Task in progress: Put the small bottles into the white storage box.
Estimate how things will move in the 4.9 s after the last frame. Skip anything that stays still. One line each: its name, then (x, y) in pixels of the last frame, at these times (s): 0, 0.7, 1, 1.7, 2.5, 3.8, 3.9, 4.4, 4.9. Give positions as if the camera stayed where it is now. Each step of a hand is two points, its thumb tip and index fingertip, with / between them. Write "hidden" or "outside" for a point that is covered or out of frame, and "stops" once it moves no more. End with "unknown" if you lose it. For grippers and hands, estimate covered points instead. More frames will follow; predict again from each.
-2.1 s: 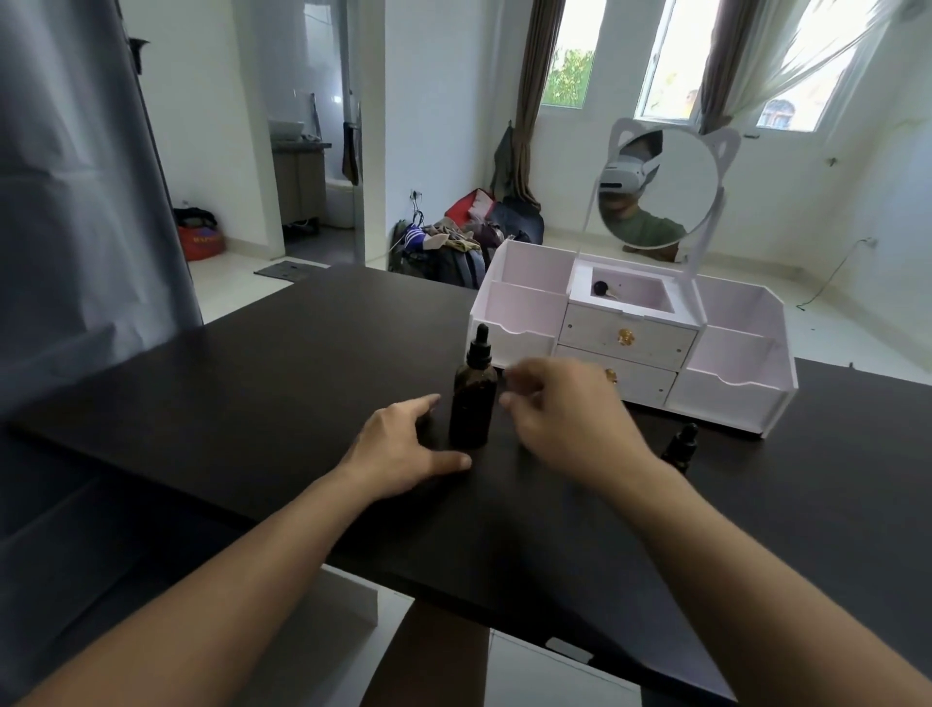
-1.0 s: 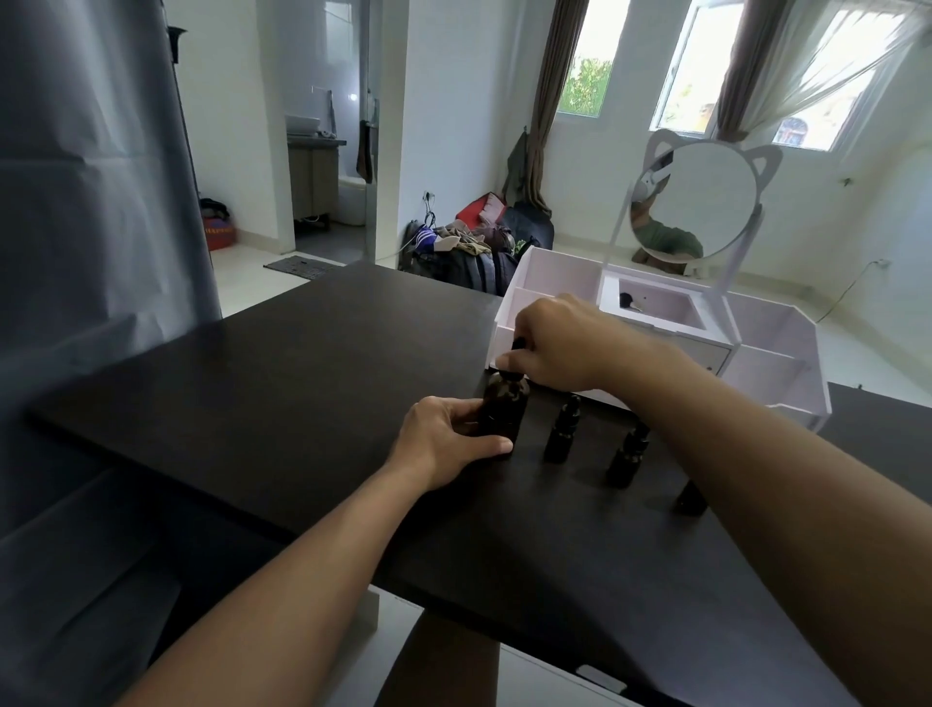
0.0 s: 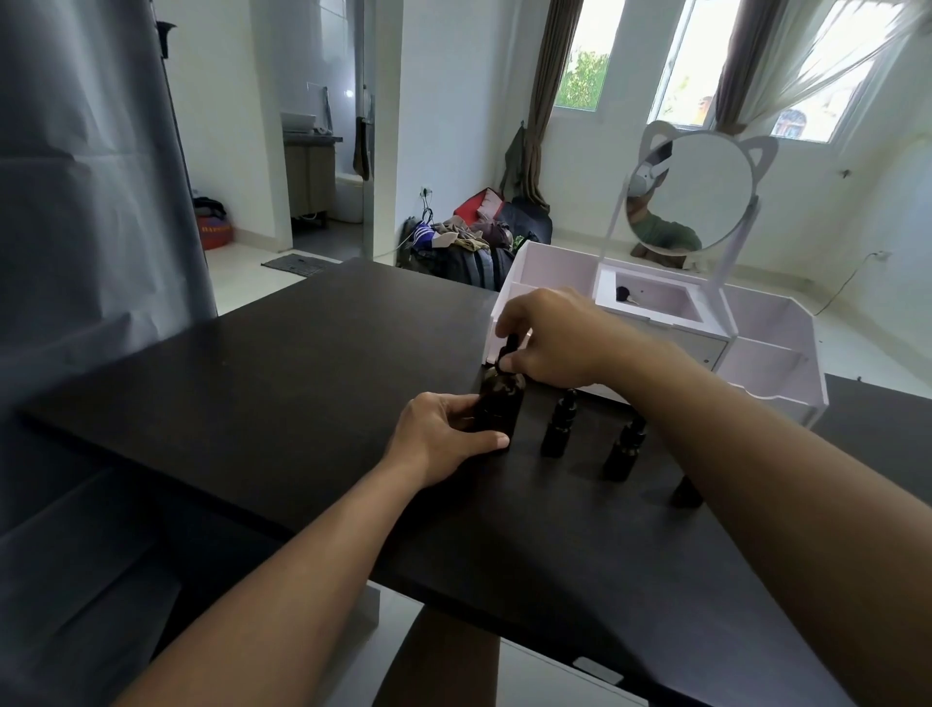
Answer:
large amber dropper bottle: (499, 398) (500, 398) (499, 398) (498, 398) (505, 388) (545, 351) stops
small amber dropper bottle: (687, 491) (687, 491) (687, 491) (687, 491) (687, 491) (687, 491) (687, 491) (687, 491) (710, 463)
left hand: (506, 438)/(493, 399) (507, 441)/(497, 402) (507, 442)/(497, 403) (505, 440)/(491, 402) (513, 435)/(483, 399) (541, 393)/(511, 375) (540, 396)/(512, 381) (545, 398)/(510, 367) (545, 401)/(513, 369)
right hand: (497, 356)/(498, 338) (507, 358)/(490, 348) (504, 354)/(492, 351) (507, 359)/(487, 353) (549, 533)/(532, 469) (561, 523)/(547, 482) (569, 523)/(557, 494) (686, 437)/(703, 392) (676, 469)/(690, 421)

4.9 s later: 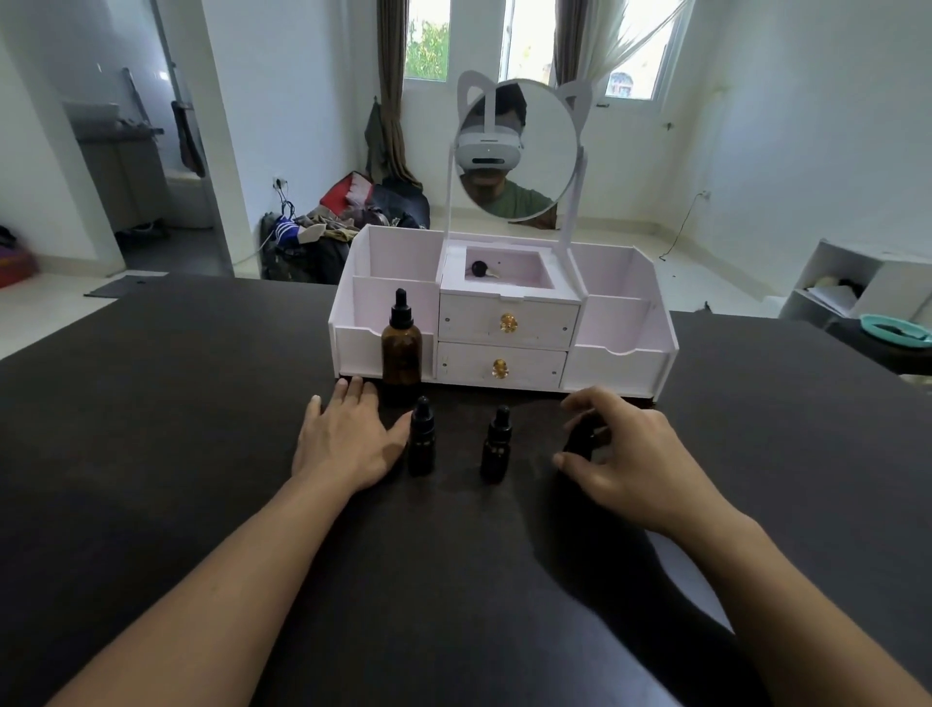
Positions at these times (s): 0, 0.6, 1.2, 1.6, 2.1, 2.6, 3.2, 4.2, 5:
small amber dropper bottle: (581, 442) (578, 453) (562, 252) (542, 267) stops
small amber dropper bottle: (497, 446) (497, 446) (497, 446) (497, 446) (497, 446) (497, 446) (496, 445) (510, 261) (513, 272)
right hand: (549, 458)/(556, 401) (565, 439)/(567, 420) (570, 230)/(568, 225) (540, 264)/(537, 242) (539, 278)/(545, 236) (524, 316)/(520, 288) (496, 434)/(480, 413) (509, 268)/(497, 235) (525, 256)/(516, 211)

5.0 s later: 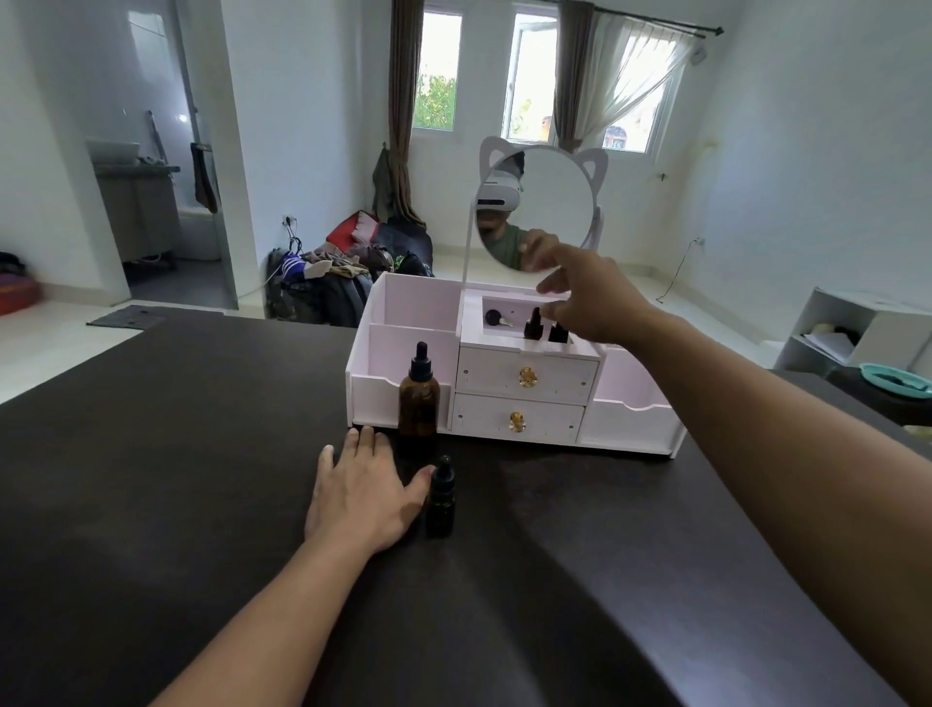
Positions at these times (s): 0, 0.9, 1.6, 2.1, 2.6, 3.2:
small amber dropper bottle: (440, 499) (442, 498) (512, 295) (498, 322) stops
right hand: (543, 312)/(534, 268) (443, 481)/(428, 462) (518, 281)/(512, 265) (493, 328)/(492, 282) (537, 327)/(521, 279) (533, 328)/(524, 276)

